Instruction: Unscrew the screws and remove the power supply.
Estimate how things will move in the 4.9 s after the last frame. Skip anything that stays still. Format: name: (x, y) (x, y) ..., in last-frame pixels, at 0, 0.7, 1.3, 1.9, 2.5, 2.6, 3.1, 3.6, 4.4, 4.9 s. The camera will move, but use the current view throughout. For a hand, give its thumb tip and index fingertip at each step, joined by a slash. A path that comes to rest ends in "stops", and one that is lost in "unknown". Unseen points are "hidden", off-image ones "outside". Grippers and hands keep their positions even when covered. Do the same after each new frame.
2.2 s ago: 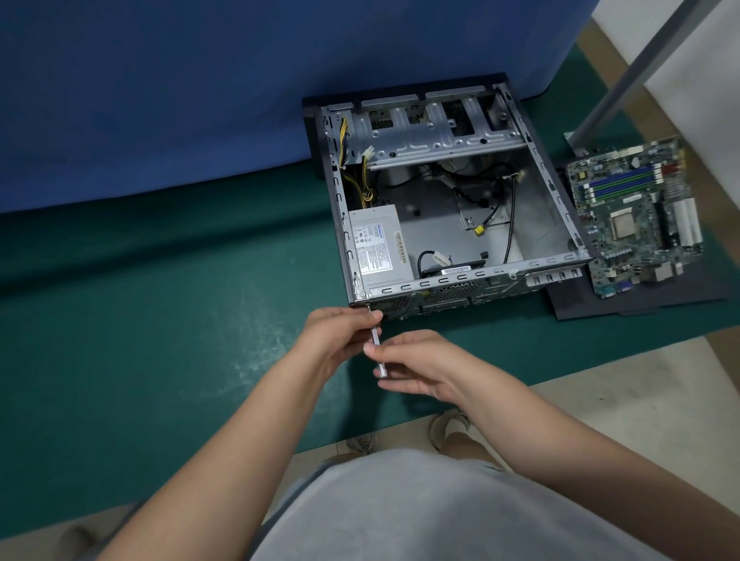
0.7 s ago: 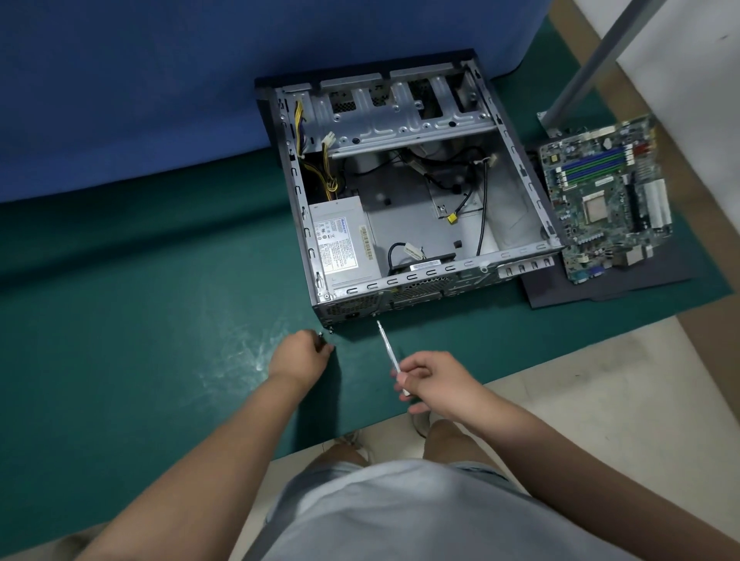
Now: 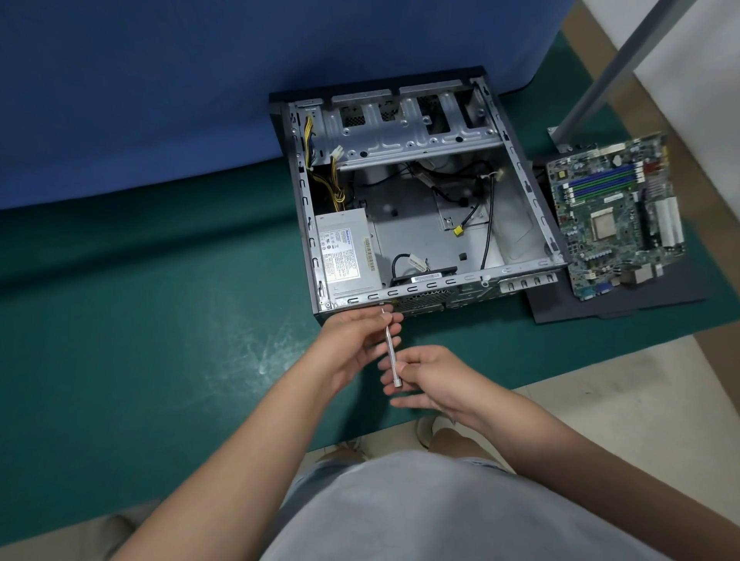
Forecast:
slim silver screwdriver: (391, 349) (391, 343) (397, 343) (393, 341) (397, 340) (396, 342) (396, 344) (392, 345) (400, 345) (409, 352)
small metal screw: hidden hidden hidden hidden hidden hidden (383, 306) (383, 306) (388, 306) (352, 331)
right hand: (391, 365)/(378, 369) (384, 358)/(382, 360) (382, 347)/(381, 367) (385, 358)/(387, 363) (373, 351)/(391, 363) (381, 353)/(379, 373) (373, 368)/(397, 364) (390, 373)/(383, 368) (385, 374)/(398, 368) (401, 371)/(394, 372)

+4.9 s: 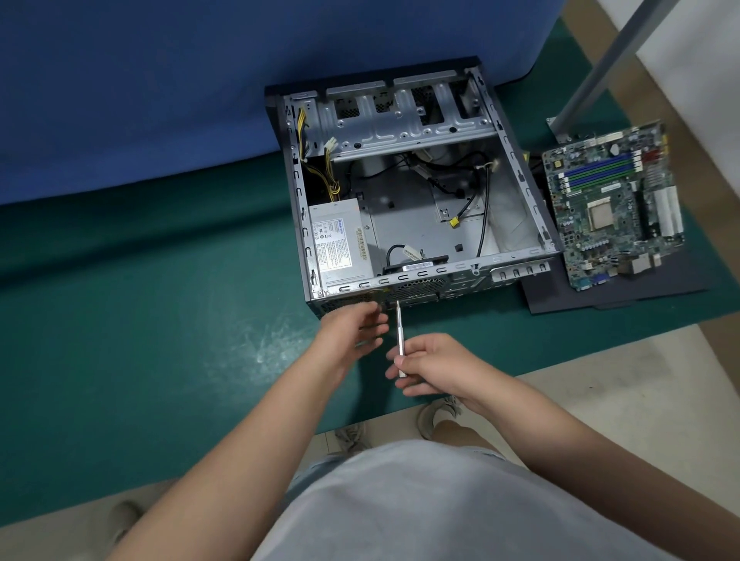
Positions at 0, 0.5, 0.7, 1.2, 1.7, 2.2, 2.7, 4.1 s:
slim silver screwdriver: (400, 339) (373, 364) (359, 362) (340, 351) stops
small metal screw: (346, 320) (321, 339) stops
left hand: (375, 306)/(380, 310) (327, 345)/(320, 351) (327, 344)/(320, 349) (330, 331)/(332, 326) (333, 333)/(335, 326) (337, 330)/(335, 330) (329, 336)/(335, 332) (332, 334)/(333, 329)
right hand: (392, 358)/(385, 358) (376, 378)/(369, 381) (364, 376)/(355, 382) (341, 369)/(328, 368) (340, 366)/(325, 366) (323, 362)/(328, 361) (336, 370)/(324, 370) (332, 359)/(330, 366)

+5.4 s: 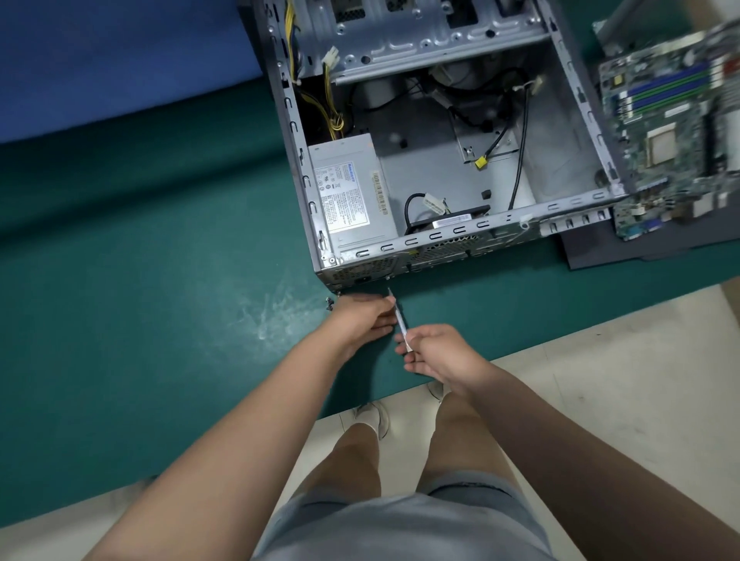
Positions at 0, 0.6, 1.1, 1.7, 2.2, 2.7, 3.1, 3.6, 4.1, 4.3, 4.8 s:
slim silver screwdriver: (400, 322) (398, 312) (397, 309) (399, 312) (398, 312) (395, 312) (395, 312) (402, 319) (415, 323) (420, 323) (415, 328)
left hand: (394, 300)/(395, 303) (396, 292)/(400, 287) (408, 294)/(392, 298) (409, 286)/(402, 298) (392, 292)/(405, 294) (392, 291)/(397, 292) (389, 292)/(398, 293) (398, 282)/(397, 280) (391, 283)/(396, 283) (388, 277)/(399, 284) (348, 308)/(344, 317)
right hand: (406, 342)/(396, 342) (404, 329)/(389, 329) (389, 330)/(405, 324) (391, 331)/(402, 324) (400, 333)/(394, 331) (396, 321)/(395, 326) (390, 325)/(391, 323) (395, 333)/(399, 334) (411, 337)/(412, 337) (416, 336)/(418, 338) (410, 348)/(415, 346)

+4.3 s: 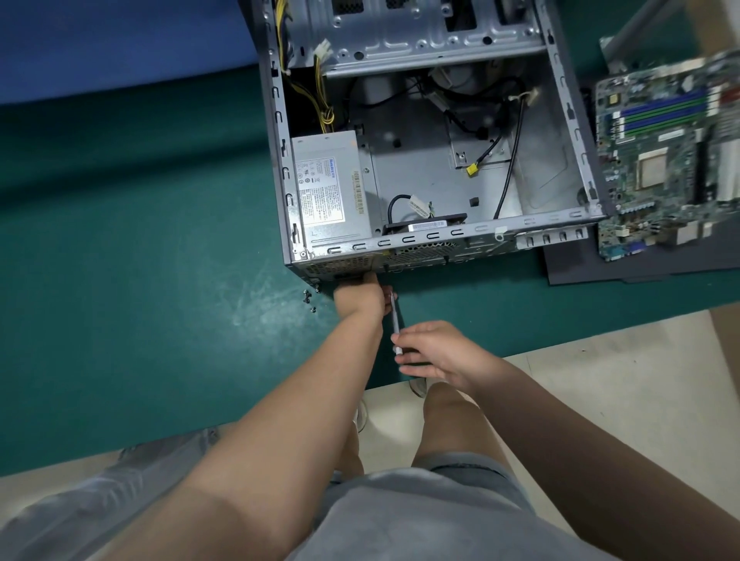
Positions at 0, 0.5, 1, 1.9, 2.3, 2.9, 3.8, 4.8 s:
slim silver screwdriver: (395, 324) (389, 328) (376, 303) (365, 292) stops
gray power supply with cables: (331, 189) (331, 189) (331, 189) (333, 188) (321, 157) (333, 159) (370, 138) (417, 122)
left hand: (368, 275)/(378, 283) (324, 302)/(320, 310) (322, 272)/(262, 185) (334, 255)/(313, 182) (333, 260)/(317, 179) (333, 221)/(357, 87) (422, 172)/(352, 64) (333, 151)/(344, 45)
right hand: (388, 336)/(389, 338) (380, 348)/(386, 346) (357, 319)/(362, 320) (349, 266)/(354, 181) (336, 258)/(353, 159) (345, 217)/(354, 186) (419, 154)/(403, 122) (441, 152)/(402, 38)

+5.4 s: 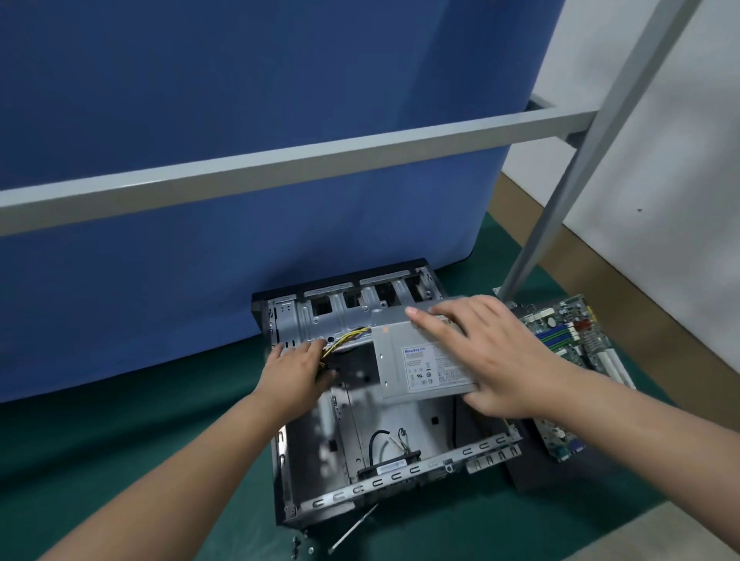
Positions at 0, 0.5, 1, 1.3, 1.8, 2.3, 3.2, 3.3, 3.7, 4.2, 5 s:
gray power supply with cables: (428, 360) (420, 328) (498, 431) (576, 473) (641, 494) (598, 498) (563, 502) (562, 502) (555, 486) (514, 509) (496, 506)
left hand: (338, 367)/(325, 337) (354, 340)/(370, 337) (421, 377)/(438, 387) (498, 383)/(489, 365) (639, 428)/(583, 384) (566, 467)/(543, 421) (611, 544)/(542, 460) (628, 559)/(528, 443) (594, 546)/(531, 435) outside/(517, 451) (519, 553)/(501, 443)
right hand: (475, 385)/(417, 300) (429, 392)/(439, 275) (476, 474)/(584, 376) (562, 483)/(672, 390) (639, 474)/(681, 427) (578, 483)/(610, 436) (566, 461)/(588, 451) (568, 463)/(588, 454) (565, 465)/(592, 466) (533, 498)/(558, 516) (516, 497)/(536, 513)

